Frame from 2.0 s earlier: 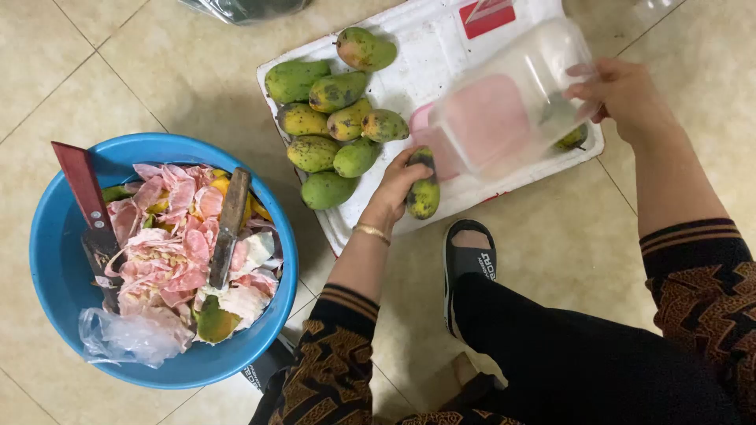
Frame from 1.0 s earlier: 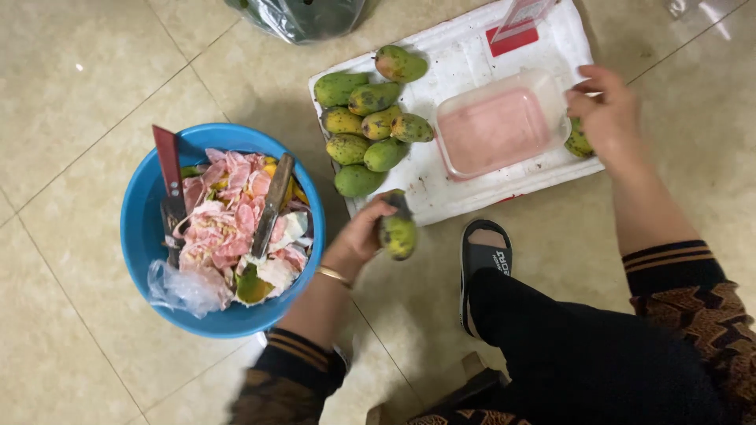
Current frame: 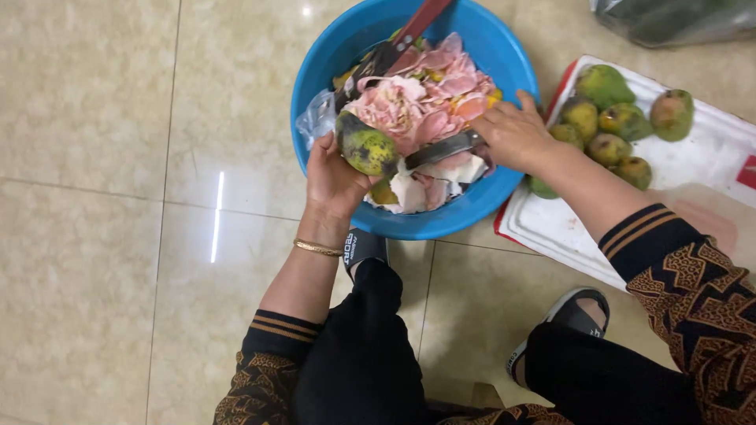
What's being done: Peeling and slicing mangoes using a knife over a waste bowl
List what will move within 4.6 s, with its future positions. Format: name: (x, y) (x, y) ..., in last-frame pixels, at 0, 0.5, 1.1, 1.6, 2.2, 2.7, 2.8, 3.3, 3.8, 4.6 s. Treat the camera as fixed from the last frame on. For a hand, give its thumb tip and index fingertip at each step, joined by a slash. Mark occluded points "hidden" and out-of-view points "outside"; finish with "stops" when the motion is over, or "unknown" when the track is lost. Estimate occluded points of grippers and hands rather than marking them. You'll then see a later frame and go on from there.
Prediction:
green mango with yellow flesh: (366, 146) (409, 133) (417, 131) (447, 147) (486, 156) (434, 149) (416, 148) (410, 132) (401, 138) (405, 147)
knife with wooden handle: (463, 142) (546, 134) (494, 177) (501, 142) (516, 138) (482, 126) (484, 127) (459, 179) (443, 212) (433, 189)
left hand: (333, 129)/(355, 128) (386, 131)/(395, 112) (390, 118)/(416, 115) (451, 148)/(439, 125) (475, 177)/(463, 133) (434, 133)/(428, 111) (396, 123)/(417, 118) (386, 115)/(408, 113) (375, 113)/(411, 122) (385, 130)/(399, 134)
right hand: (479, 149)/(472, 125) (545, 168)/(550, 119) (510, 188)/(494, 162) (465, 172)/(507, 118) (505, 181)/(507, 136) (458, 153)/(487, 101) (475, 147)/(493, 102) (465, 188)/(463, 146) (438, 226)/(440, 174) (429, 204)/(428, 158)

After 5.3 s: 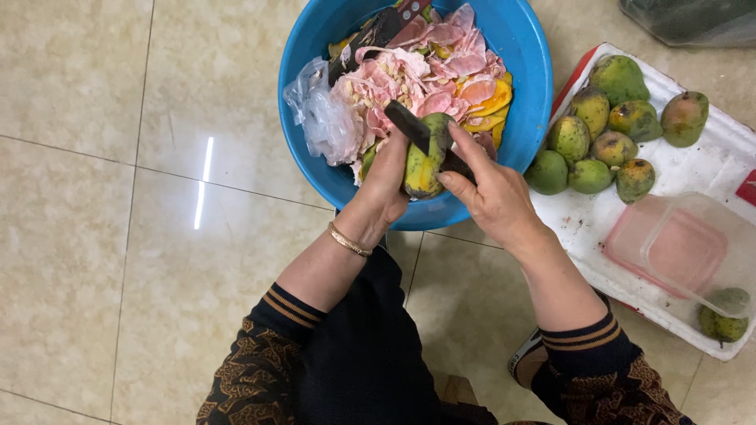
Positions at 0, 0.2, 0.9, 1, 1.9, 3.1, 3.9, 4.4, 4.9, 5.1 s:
green mango with yellow flesh: (426, 156) (415, 151) (405, 153) (398, 151) (379, 138) (382, 148) (394, 163) (396, 147) (403, 152) (401, 153)
knife with wooden handle: (454, 161) (461, 174) (453, 189) (450, 188) (427, 205) (448, 177) (453, 181) (437, 224) stops
left hand: (421, 113)/(437, 128) (405, 118)/(413, 124) (392, 125)/(414, 130) (385, 123)/(411, 133) (359, 110)/(382, 122) (365, 115)/(389, 127) (381, 128)/(400, 140) (376, 125)/(400, 129) (385, 123)/(414, 135) (386, 128)/(420, 144)
right hand: (443, 172)/(451, 121) (450, 180)/(456, 135) (459, 148)/(434, 185) (460, 149)/(435, 188) (417, 221)/(423, 171) (441, 171)/(449, 132) (455, 156)/(441, 201) (419, 237)/(426, 179) (426, 246)/(431, 182) (433, 245)/(437, 184)

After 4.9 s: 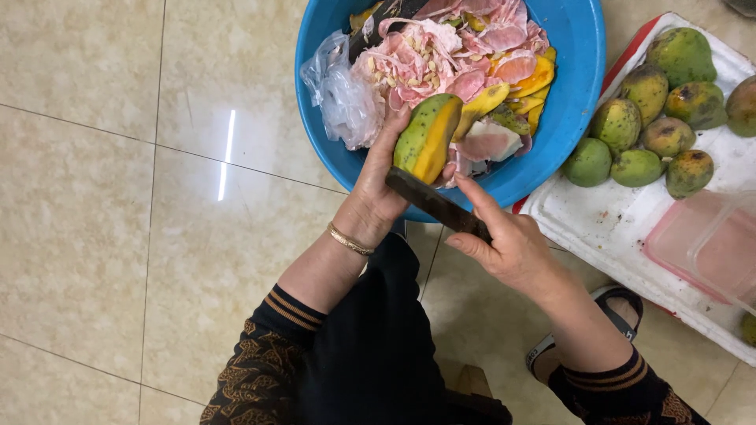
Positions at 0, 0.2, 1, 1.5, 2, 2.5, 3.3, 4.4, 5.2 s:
green mango with yellow flesh: (426, 139) (424, 140) (435, 154) (429, 165) (430, 180) (407, 154) (403, 150) (382, 119) (393, 130)
knife with wooden handle: (464, 221) (466, 219) (450, 175) (461, 155) (482, 183) (460, 187) (463, 175) (477, 171) (454, 205)
left hand: (408, 107)/(440, 121) (409, 112)/(446, 129) (412, 104)/(427, 108) (424, 132)/(443, 146) (429, 151)/(443, 146) (391, 126)/(421, 137) (385, 122)/(418, 132) (357, 102)/(400, 104) (369, 103)/(392, 114)
right hand: (447, 244)/(456, 174) (454, 242)/(463, 176) (432, 186)/(449, 121) (446, 170)/(465, 110) (470, 128)/(455, 137) (460, 194)/(479, 140) (458, 178)/(475, 123) (473, 146)/(476, 129) (444, 225)/(452, 157)

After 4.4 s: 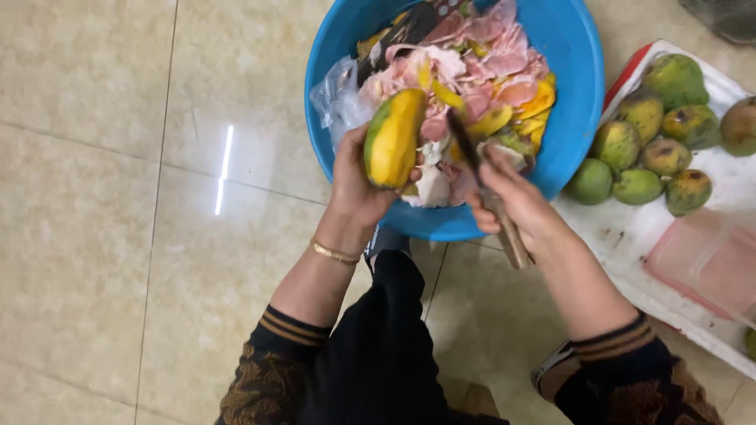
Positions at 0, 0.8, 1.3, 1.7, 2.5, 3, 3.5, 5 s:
green mango with yellow flesh: (393, 139) (403, 149) (422, 161) (433, 166) (410, 170) (433, 164) (444, 163) (444, 146)
knife with wooden handle: (486, 189) (465, 223) (449, 185) (469, 171) (487, 216) (490, 208) (539, 197) (499, 228)
left hand: (370, 124)/(412, 125) (381, 124)/(402, 134) (409, 122)/(425, 138) (414, 123)/(429, 130) (394, 151)/(414, 157) (421, 138)/(437, 151) (431, 139)/(450, 150) (436, 138)/(445, 134)
right hand: (482, 165)/(483, 148) (455, 243)/(463, 176) (434, 201)/(451, 134) (454, 182)/(475, 120) (480, 181)/(471, 173) (470, 219)/(498, 155) (519, 200)/(548, 154) (490, 246)/(500, 186)

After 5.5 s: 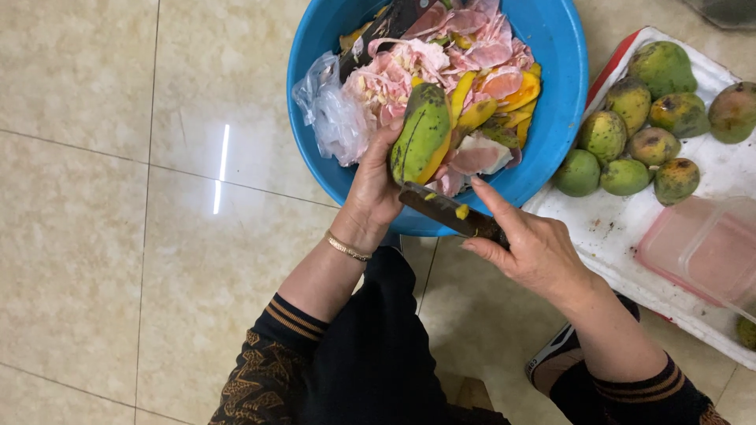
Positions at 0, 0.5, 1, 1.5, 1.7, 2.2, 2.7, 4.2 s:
green mango with yellow flesh: (422, 135) (418, 142) (428, 148) (424, 153) (432, 160) (437, 196) (419, 161) (426, 159)
knife with wooden handle: (480, 226) (480, 216) (445, 170) (462, 173) (474, 166) (473, 154) (496, 203) (484, 198)
left hand: (405, 119)/(425, 125) (399, 118)/(424, 126) (414, 124)/(430, 121) (427, 128)/(432, 109) (426, 146)/(431, 113) (432, 173)/(440, 152) (404, 135)/(435, 141) (407, 133)/(434, 150)
right hand: (471, 246)/(478, 182) (465, 232)/(475, 170) (431, 187)/(446, 117) (446, 190)/(461, 122) (459, 188)/(475, 121) (469, 154)/(462, 117) (507, 177)/(470, 202) (476, 218)/(497, 150)

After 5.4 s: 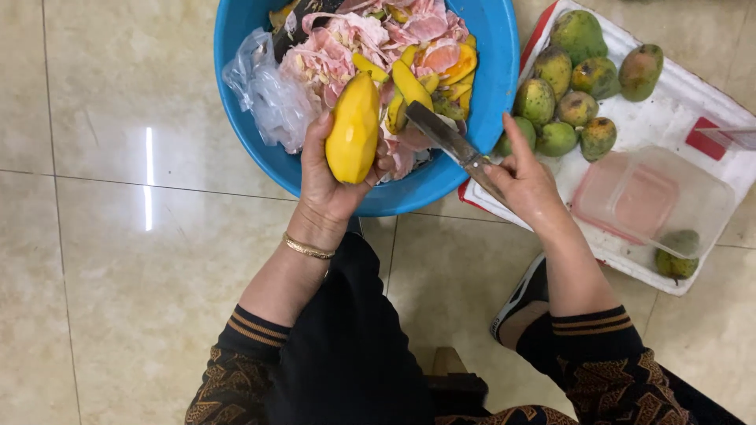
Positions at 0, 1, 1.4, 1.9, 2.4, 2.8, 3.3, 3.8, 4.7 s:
green mango with yellow flesh: (353, 129) (367, 151) (578, 268) outside (742, 320) (666, 258) outside (547, 376) (375, 171)
knife with wooden handle: (467, 157) (662, 253) outside outside outside outside outside outside (481, 171)
left hand: (325, 114)/(368, 119) (293, 109)/(441, 115) (533, 193)/(644, 285) outside outside (647, 219)/outside outside (515, 343)/(609, 383) (339, 133)/(399, 145)
right hand: (486, 171)/(503, 114) (660, 321)/(700, 291) outside outside outside outside outside outside (486, 169)/(477, 180)

